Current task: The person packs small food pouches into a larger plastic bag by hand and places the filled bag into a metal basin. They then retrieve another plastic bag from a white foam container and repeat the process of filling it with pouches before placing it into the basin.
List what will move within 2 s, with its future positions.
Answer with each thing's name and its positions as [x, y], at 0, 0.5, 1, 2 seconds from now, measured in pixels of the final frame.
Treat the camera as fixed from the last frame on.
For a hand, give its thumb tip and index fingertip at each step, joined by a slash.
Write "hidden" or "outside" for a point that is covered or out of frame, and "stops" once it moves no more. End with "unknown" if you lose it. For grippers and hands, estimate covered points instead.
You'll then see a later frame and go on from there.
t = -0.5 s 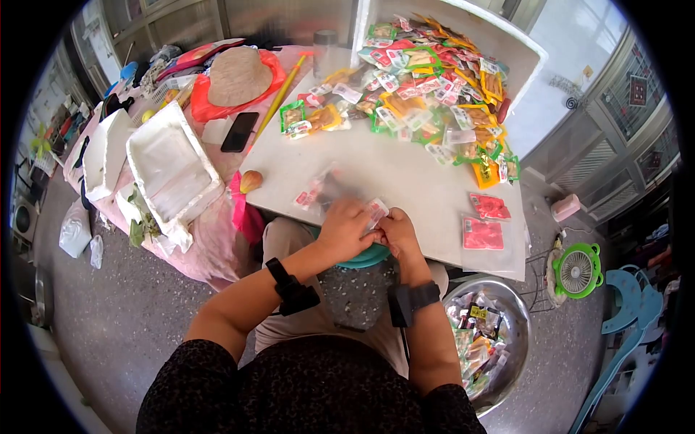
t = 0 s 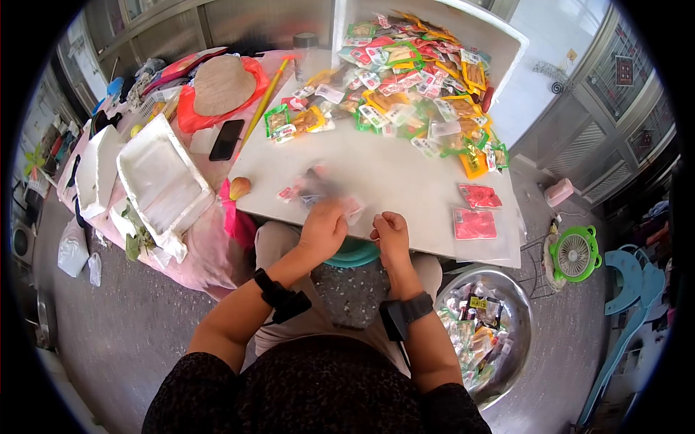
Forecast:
clear plastic bag of food pouches: [318, 192] [369, 236] [500, 291] [482, 390]
left hand: [341, 218]/[343, 213] [387, 275]/[390, 268] [388, 290]/[391, 279] [331, 291]/[331, 286]
right hand: [376, 217]/[376, 218] [392, 248]/[381, 245] [522, 317]/[521, 307] [474, 400]/[471, 397]

